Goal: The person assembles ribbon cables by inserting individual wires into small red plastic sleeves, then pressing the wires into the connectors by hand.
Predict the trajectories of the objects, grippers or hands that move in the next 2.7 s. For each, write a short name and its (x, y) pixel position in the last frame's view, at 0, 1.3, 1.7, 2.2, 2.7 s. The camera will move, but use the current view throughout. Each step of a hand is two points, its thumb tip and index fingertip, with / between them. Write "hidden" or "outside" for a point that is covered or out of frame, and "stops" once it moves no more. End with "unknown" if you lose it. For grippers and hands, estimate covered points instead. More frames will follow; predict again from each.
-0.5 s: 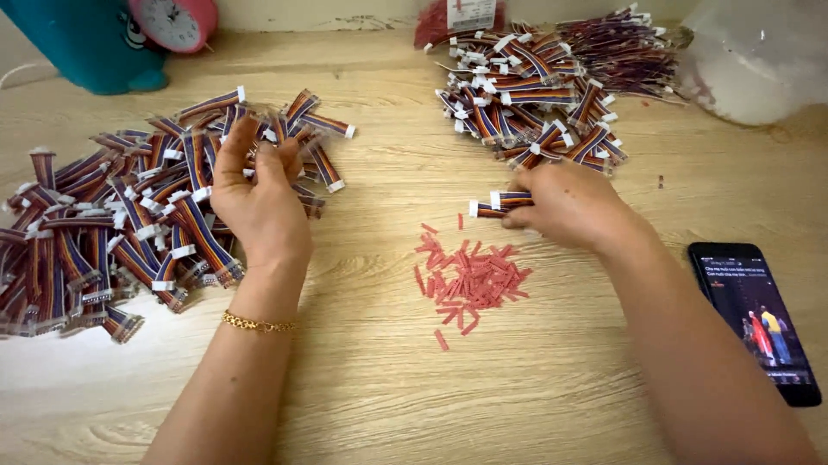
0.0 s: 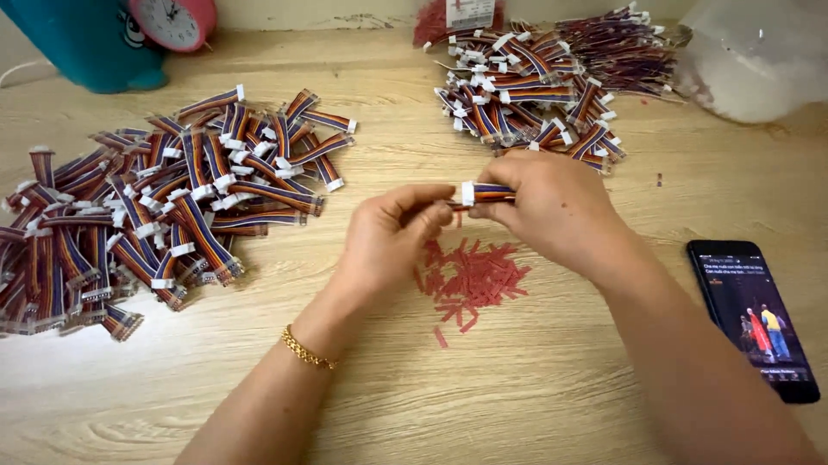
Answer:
ribbon cable with white connector: (468, 207) (422, 160) (439, 166) (439, 200) (424, 193)
ribbon cable with white connector: (492, 192) (473, 196) (479, 182) (446, 221) (454, 204)
left hand: (447, 208)/(451, 191) (385, 174)/(387, 159) (409, 179)/(408, 163) (442, 201)/(426, 167) (431, 198)/(416, 163)
right hand: (478, 214)/(484, 196) (454, 208)/(451, 205) (456, 192)/(450, 189) (440, 215)/(423, 160) (440, 209)/(432, 185)

